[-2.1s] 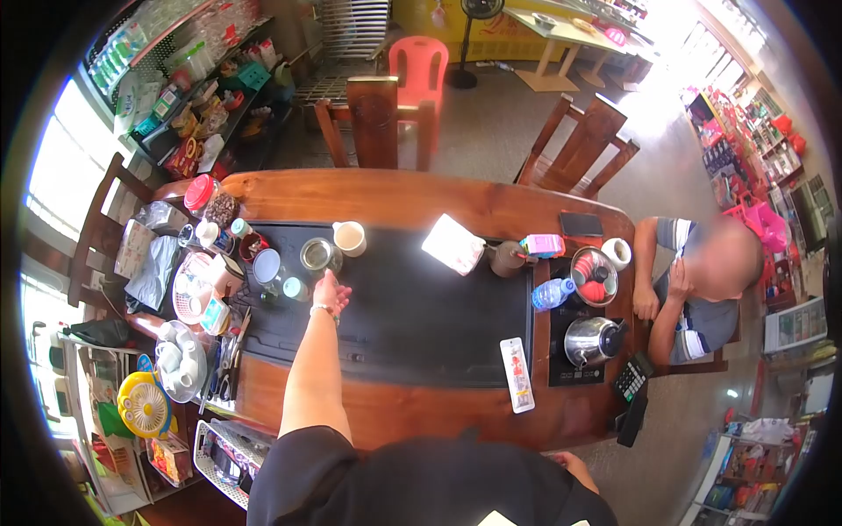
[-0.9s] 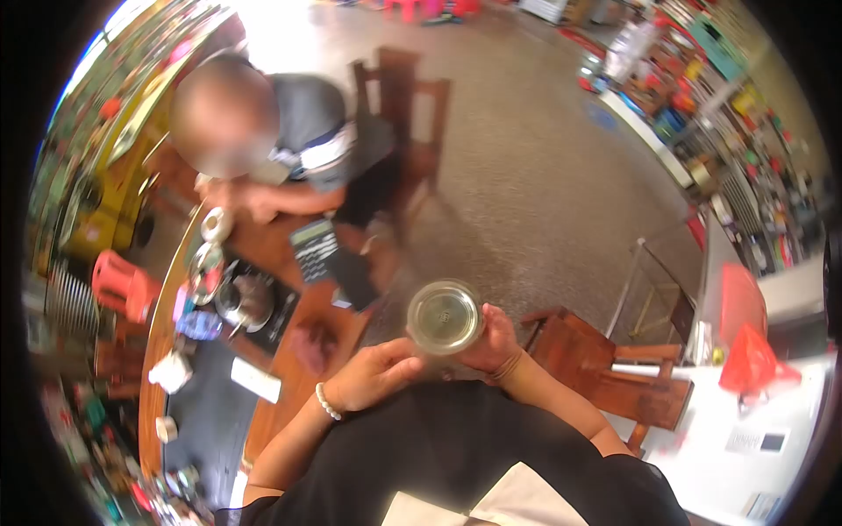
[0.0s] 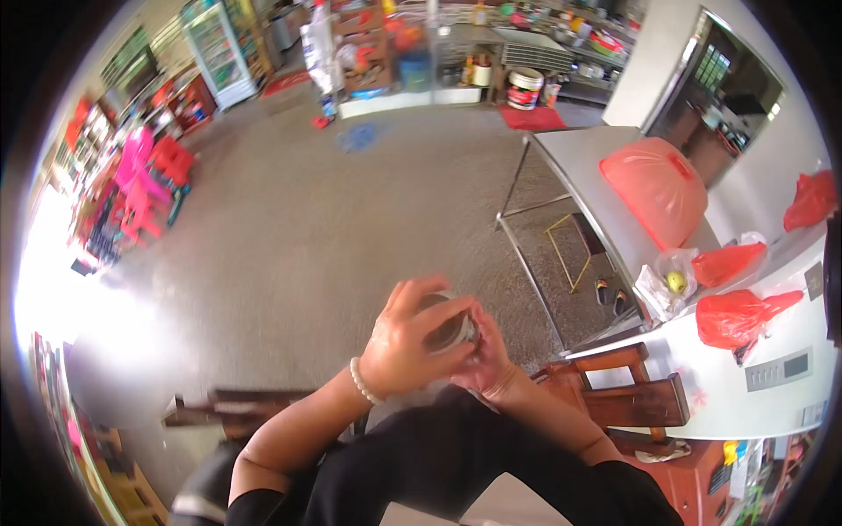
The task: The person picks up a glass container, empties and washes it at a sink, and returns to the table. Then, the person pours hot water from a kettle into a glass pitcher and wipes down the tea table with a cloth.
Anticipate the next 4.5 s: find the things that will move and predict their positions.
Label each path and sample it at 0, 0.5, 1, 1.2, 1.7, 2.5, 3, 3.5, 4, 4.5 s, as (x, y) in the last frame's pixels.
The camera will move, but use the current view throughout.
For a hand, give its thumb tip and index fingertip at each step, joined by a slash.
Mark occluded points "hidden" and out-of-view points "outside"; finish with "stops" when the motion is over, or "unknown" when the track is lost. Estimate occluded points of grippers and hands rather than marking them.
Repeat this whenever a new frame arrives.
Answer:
clear glass pitcher with handle: (450, 329) (460, 107) (462, 43) (477, 35) (486, 22) (478, 19) (441, 14) (416, 21) (414, 25) (420, 19)
round gray pitcher lid: (443, 322) (457, 95) (460, 38) (475, 28) (481, 6) (450, 12) (410, 33) (380, 44) (383, 39) (402, 29)
left hand: (463, 346)/(469, 302) (467, 97)/(473, 80) (463, 39)/(469, 30) (478, 28)/(484, 20) (483, 7)/(484, 4) (445, 8)/(452, 11) (402, 30)/(404, 33) (371, 42)/(373, 44) (374, 37)/(375, 39) (395, 26)/(394, 29)
right hand: (470, 327)/(442, 303) (479, 95)/(452, 100) (475, 36)/(460, 39) (491, 32)/(476, 31) (498, 20)/(483, 19) (488, 16)/(475, 19) (441, 10)/(438, 14) (415, 24)/(416, 16) (413, 29)/(409, 23) (424, 13)/(419, 19)

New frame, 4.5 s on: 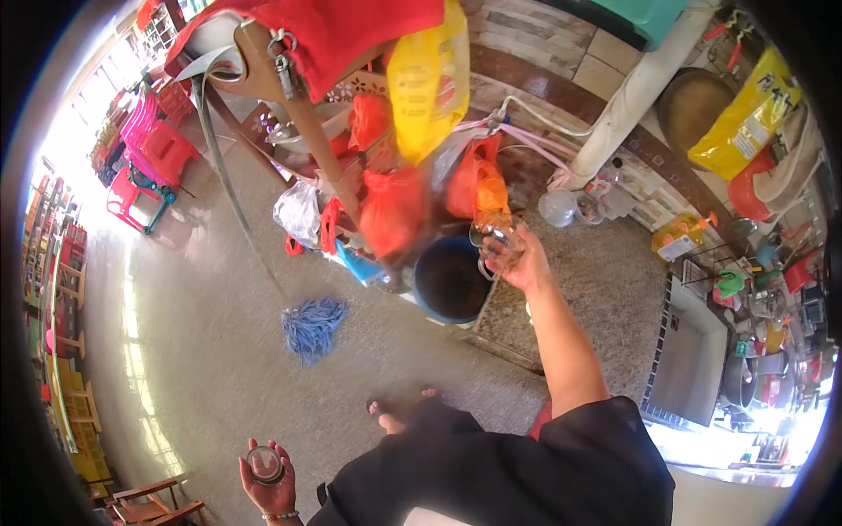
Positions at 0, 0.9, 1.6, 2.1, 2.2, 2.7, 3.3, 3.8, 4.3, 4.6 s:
clear glass pitcher with handle: (497, 241) hidden hidden hidden (710, 384) (727, 355) (713, 355) (723, 345) (718, 349) (718, 369)
round gray pitcher lid: (264, 463) hidden hidden hidden (765, 369) (779, 315) (773, 323) (770, 328) (747, 341) (730, 350)
left hand: (238, 458)/(249, 438) (626, 523)/(648, 502) (696, 472)/(702, 456) (741, 411)/(741, 401) (766, 374)/(762, 369) (785, 308)/(783, 308) (772, 333)/(773, 321) (768, 338)/(769, 325) (764, 340)/(766, 328) (732, 354)/(728, 344)
right hand: (524, 223)/(498, 227) (658, 434)/(626, 446) (684, 437)/(678, 431) (708, 409)/(704, 409) (709, 397)/(701, 400) (726, 363)/(723, 371) (716, 360)/(713, 365) (721, 355)/(718, 361) (716, 360)/(714, 363) (720, 374)/(719, 381)

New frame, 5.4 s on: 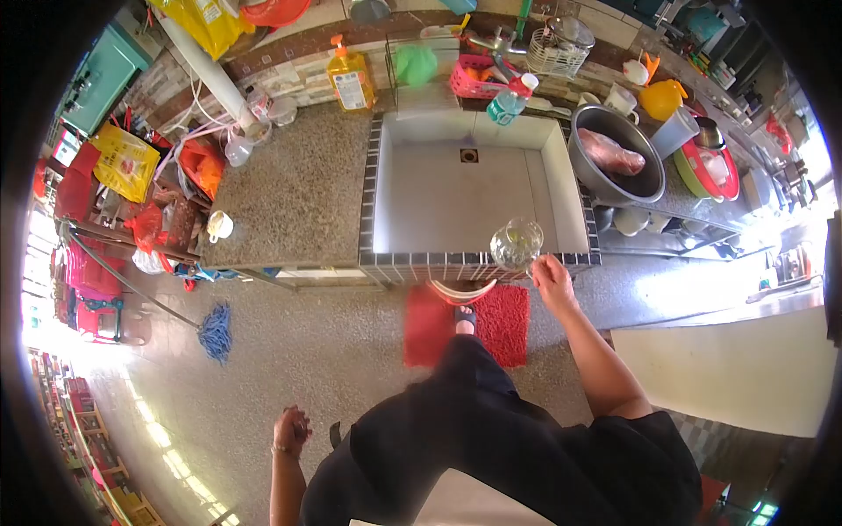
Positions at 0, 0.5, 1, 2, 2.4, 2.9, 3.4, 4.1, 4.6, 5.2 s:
clear glass pitcher with handle: (517, 245) (470, 342) (464, 308) (478, 302) (493, 315) (416, 352) (332, 387) (235, 472) (201, 500) outside
round gray pitcher lid: (301, 427) (327, 483) (357, 495) (368, 491) (374, 489) (363, 500) outside outside outside outside
left hand: (295, 409)/(299, 410) (318, 470)/(322, 469) (353, 491)/(354, 484) (349, 486)/(351, 480) (368, 479)/(369, 473) (349, 491)/(350, 486) outside outside outside outside
right hand: (533, 265)/(535, 273) (485, 335)/(488, 336) (472, 296)/(478, 300) (486, 292)/(491, 295) (495, 300)/(499, 303) (429, 328)/(439, 322) (317, 396)/(328, 384) (214, 421)/(212, 408) (196, 515)/(194, 506) outside

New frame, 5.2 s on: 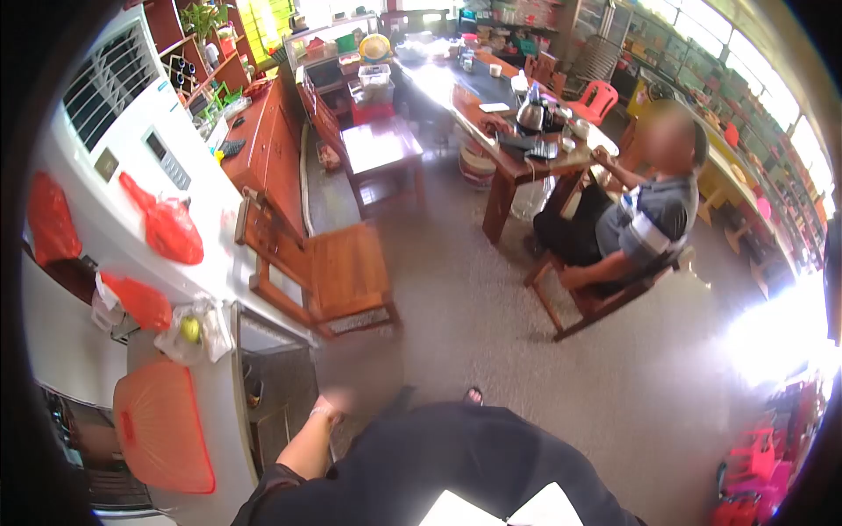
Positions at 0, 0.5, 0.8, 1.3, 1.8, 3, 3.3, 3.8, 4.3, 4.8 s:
clear glass pitcher with handle: (502, 401) (490, 210) (476, 141) (466, 96) (480, 77) stops
round gray pitcher lid: (326, 422) (347, 343) (352, 182) (383, 111) (422, 83) (446, 78) stops
cream-colored mug: hidden (495, 70) (495, 70) (495, 70) (495, 70) (495, 70) (495, 70) (495, 70) (495, 68) (468, 71)
left hand: (350, 396)/(344, 394) (349, 321)/(350, 330) (349, 171)/(353, 174) (380, 105)/(384, 108) (419, 80)/(423, 82) (440, 70)/(442, 69) (407, 82)/(406, 87) (404, 74)/(402, 78) (486, 63)/(490, 64) (467, 69)/(468, 70)
right hand: (557, 454)/(560, 460) (502, 206)/(505, 218) (483, 140)/(484, 148) (471, 95)/(471, 101) (481, 76)/(480, 80) (473, 81)/(474, 83) (446, 97)/(444, 101) (441, 107)/(442, 114) (434, 120)/(436, 126) (440, 93)/(443, 94)

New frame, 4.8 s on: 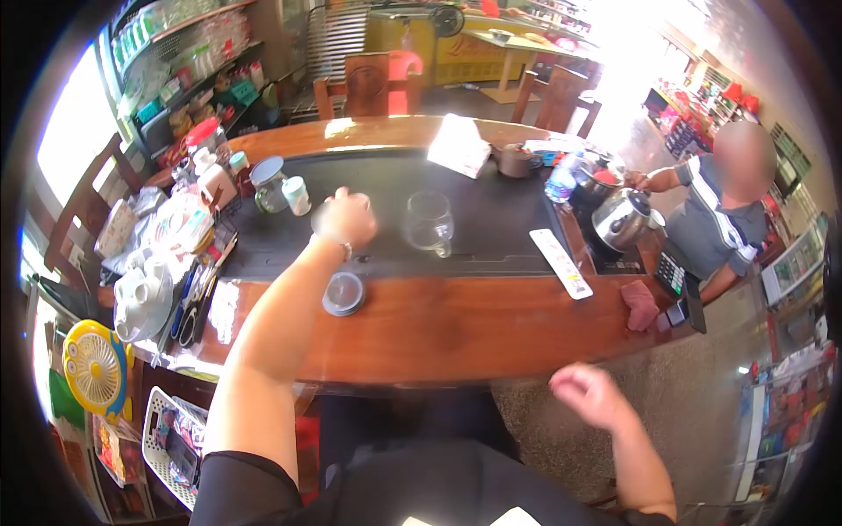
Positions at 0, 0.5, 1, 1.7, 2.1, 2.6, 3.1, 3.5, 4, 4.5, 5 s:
stainless steel kettle: (620, 220) (620, 220) (624, 220) (574, 192) (512, 195) (504, 174) (490, 178) (500, 171) (508, 172) (437, 175) (390, 159)
left hand: (362, 216)/(359, 213) (378, 220)/(357, 210) (322, 250)/(307, 237) (317, 326)/(310, 320) (325, 334)/(316, 326) (324, 336)/(315, 330) stops
right hand: (560, 391)/(557, 382) (667, 202)/(660, 206) (655, 206)/(650, 213) (607, 151)/(603, 161) (512, 143)/(527, 157) (501, 122)/(524, 135) (487, 119)/(514, 135) (497, 112)/(527, 130) (504, 114)/(534, 133) (420, 119)/(453, 130) (356, 113)/(389, 113)

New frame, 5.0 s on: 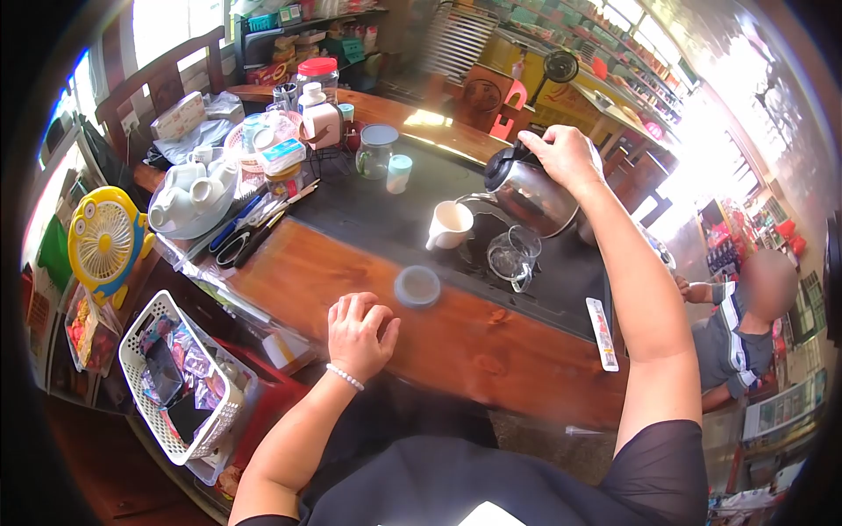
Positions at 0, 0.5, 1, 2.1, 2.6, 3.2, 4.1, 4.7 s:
stainless steel kettle: (531, 192) (526, 196) (526, 181) (566, 208) (571, 213) (602, 236) (661, 316) (657, 317)
right hand: (521, 136)/(542, 150) (511, 139)/(533, 149) (497, 138)/(520, 139) (531, 179)/(554, 168) (536, 186)/(559, 172) (619, 186)/(624, 202) (691, 319)/(687, 328) (680, 297)/(682, 292)

